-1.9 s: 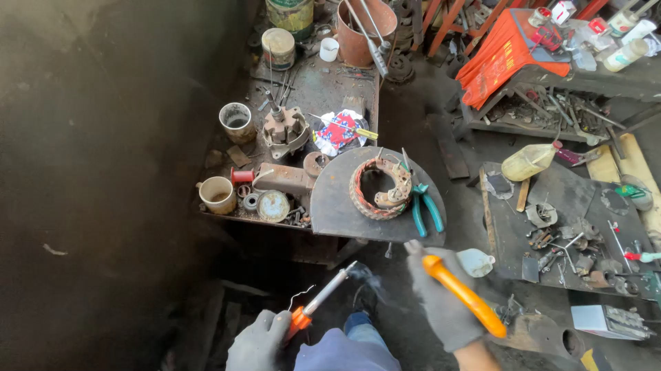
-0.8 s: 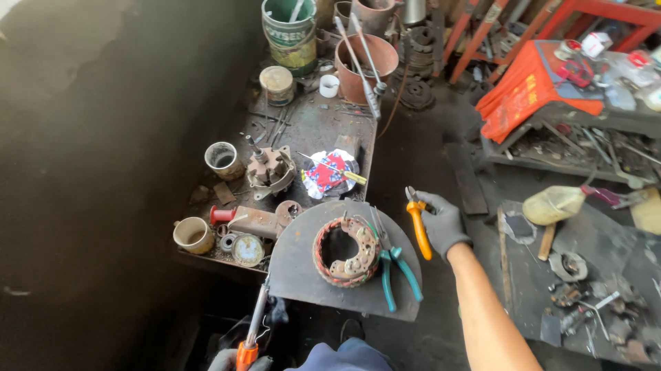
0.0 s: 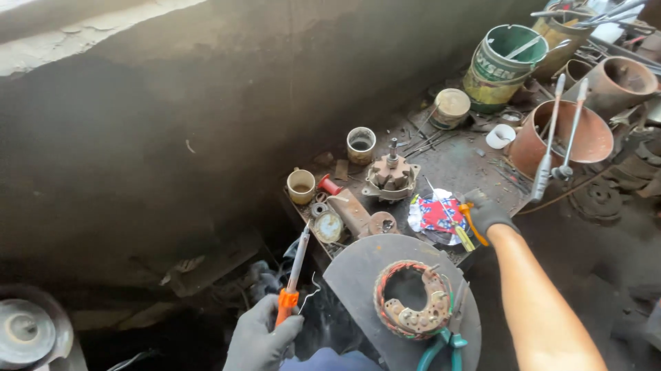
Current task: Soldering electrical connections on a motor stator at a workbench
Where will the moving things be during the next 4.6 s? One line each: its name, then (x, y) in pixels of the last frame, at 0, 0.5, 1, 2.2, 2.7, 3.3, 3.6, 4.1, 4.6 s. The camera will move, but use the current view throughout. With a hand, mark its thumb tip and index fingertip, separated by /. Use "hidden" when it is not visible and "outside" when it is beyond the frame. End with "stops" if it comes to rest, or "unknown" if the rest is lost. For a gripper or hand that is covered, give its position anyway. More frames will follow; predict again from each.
orange-handled soldering iron: (289, 295) (298, 270) (282, 270) (239, 226) (249, 226) (255, 251) (267, 272) (274, 290) (265, 297)
solder wire: (312, 293) (315, 281) (306, 296) (266, 253) (303, 266) (398, 182) (391, 187) (328, 249) (315, 271)
left hand: (299, 318)/(297, 318) (310, 297)/(305, 290) (282, 286)/(290, 291) (250, 261)/(252, 248) (257, 269)/(250, 264) (247, 261)/(252, 284) (258, 284)/(268, 279) (262, 299)/(274, 295) (251, 306)/(266, 302)
right hand: (472, 204)/(471, 194) (368, 324)/(376, 298) (312, 295)/(307, 291) (281, 263)/(286, 273) (324, 276)/(323, 274) (406, 215)/(400, 225) (401, 217)/(397, 225) (344, 272)/(336, 264) (328, 300)/(321, 293)

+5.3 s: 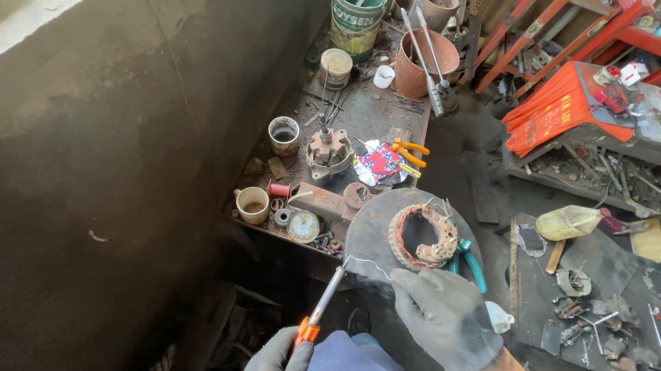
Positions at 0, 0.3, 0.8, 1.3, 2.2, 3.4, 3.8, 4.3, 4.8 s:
orange-handled soldering iron: (311, 326) (311, 324) (309, 322) (305, 319) (303, 316) (313, 323) (323, 321) (346, 349) (379, 362)
solder wire: (374, 264) (371, 262) (367, 260) (363, 257) (363, 256) (397, 282) (393, 310) (411, 332) (443, 335)
left hand: (307, 344)/(315, 331) (306, 343)/(314, 329) (304, 340)/(312, 328) (301, 338)/(313, 323) (297, 334)/(311, 327) (306, 338)/(313, 339) (318, 329)/(327, 341) (348, 355)/outside (377, 367)/(381, 350)
right hand: (403, 278)/(394, 278) (401, 276)/(391, 273) (394, 275)/(385, 272) (397, 277)/(380, 264) (396, 271)/(383, 268) (419, 304)/(413, 300) (402, 335)/(396, 330) (425, 346)/(421, 346) (461, 345)/(453, 345)

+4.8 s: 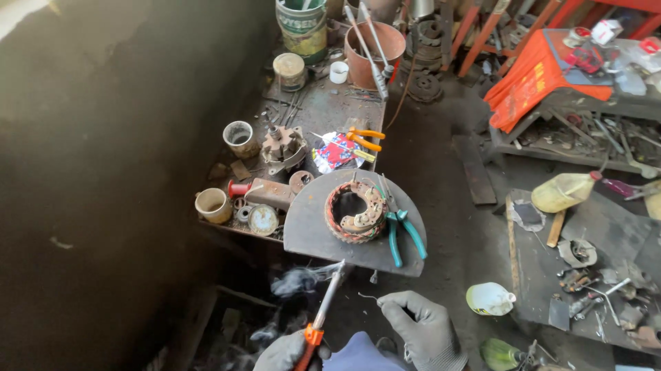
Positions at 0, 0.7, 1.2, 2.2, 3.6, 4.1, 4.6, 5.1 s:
orange-handled soldering iron: (315, 330) (308, 339) stops
solder wire: (369, 297) (356, 274) (355, 276) (354, 276) stops
left hand: (308, 333)/(321, 320) (299, 341)/(318, 355) (298, 346)/(318, 369) (301, 348)/(320, 368) (296, 347)/(314, 370) (297, 348)/(314, 370) (296, 348)/(314, 368) (296, 344)/(315, 364)
right hand: (385, 304)/(379, 305) (373, 277)/(371, 281) (371, 279)/(370, 286) (369, 279)/(370, 286) (363, 278)/(367, 292) (366, 276)/(368, 292) stops

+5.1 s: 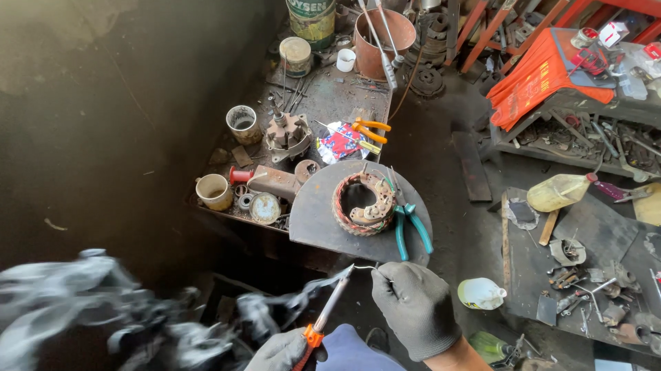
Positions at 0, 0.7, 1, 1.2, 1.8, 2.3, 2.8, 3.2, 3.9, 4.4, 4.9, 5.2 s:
orange-handled soldering iron: (315, 332) (314, 334) (313, 335) (313, 334) (309, 324) (308, 325) (308, 324) (308, 322) (311, 317) (314, 306) (322, 285) (326, 278)
solder wire: (368, 267) (366, 268) (366, 271) (367, 270) (369, 270) (368, 271) (368, 268) (368, 267) (371, 262) (387, 257) (414, 280) (418, 279)
left hand: (306, 337)/(323, 357) (304, 341)/(325, 351) (305, 343)/(321, 361) (310, 343)/(321, 356) (314, 343)/(310, 331) (313, 344)/(309, 332) (314, 342)/(309, 331) (314, 341)/(309, 330) (314, 336)/(311, 324) (318, 325)/(307, 319) (321, 306)/(313, 295) (325, 298)/(317, 288)
right hand: (382, 268)/(385, 283) (382, 269)/(382, 283) (380, 271)/(384, 287) (383, 271)/(384, 286) (384, 273)/(386, 287) (384, 270)/(385, 288) (385, 269)/(384, 287) (386, 266)/(384, 282) (387, 261)/(388, 281) (401, 260)/(400, 272) (424, 286)/(425, 297) (429, 285)/(429, 297)

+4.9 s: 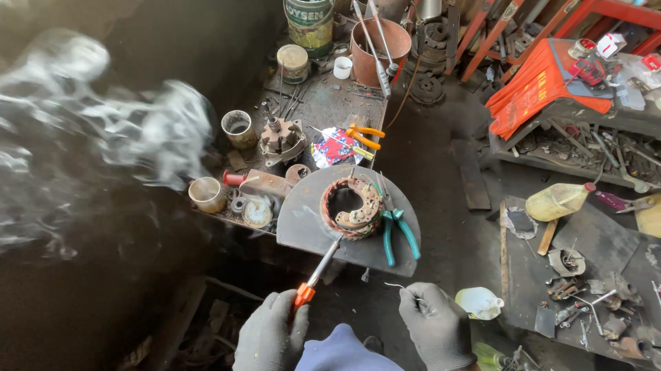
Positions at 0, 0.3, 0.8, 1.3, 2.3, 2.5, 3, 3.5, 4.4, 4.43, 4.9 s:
orange-handled soldering iron: (308, 289) (312, 282) (312, 280) (315, 280) (312, 274) stops
solder wire: (398, 285) (402, 284) (397, 277) (392, 278) (385, 273) (377, 270) (373, 281) (373, 275) (375, 288) (375, 289) (377, 296)
left hand: (306, 310)/(299, 299) (310, 302)/(303, 292) (296, 308)/(298, 289) (310, 302)/(310, 289) (308, 285)/(297, 309) (309, 286)/(308, 303) (303, 288)/(292, 310) (297, 282)/(298, 302) (298, 289)/(306, 280) (299, 289)/(307, 280) (303, 286)/(315, 285)
right hand: (408, 291)/(408, 302) (413, 290)/(413, 302) (407, 282)/(406, 294) (401, 284)/(400, 296) (393, 284)/(392, 281) (387, 279)/(384, 280) (382, 289)/(380, 290) (383, 284)/(378, 286) (382, 295)/(380, 300) (383, 296)/(381, 300) (386, 305)/(381, 310)

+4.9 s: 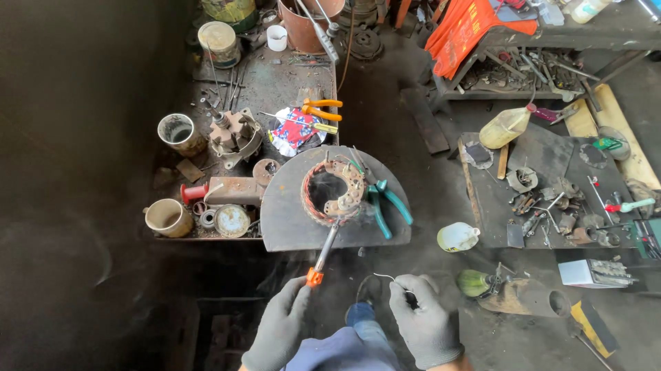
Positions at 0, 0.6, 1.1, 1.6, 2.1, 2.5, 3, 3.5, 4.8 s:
solder wire: (388, 276) (386, 280) (384, 279) (382, 273) (355, 228) (350, 223) (349, 221) (358, 225) (377, 247)
left hand: (310, 288)/(320, 281) (310, 287)/(312, 276) (312, 288)/(321, 287) (307, 291)/(317, 294) (303, 290)/(308, 284) (301, 290)/(310, 286) (300, 286)/(304, 277) (300, 285)/(301, 271) (300, 285)/(306, 278)
right hand: (399, 282)/(396, 288) (396, 286)/(394, 289) (393, 285)/(392, 289) (392, 277)/(390, 283) (373, 230)/(368, 247) (366, 227)/(363, 243) (366, 225)/(362, 240) (375, 231)/(369, 241) (387, 254)/(385, 262)

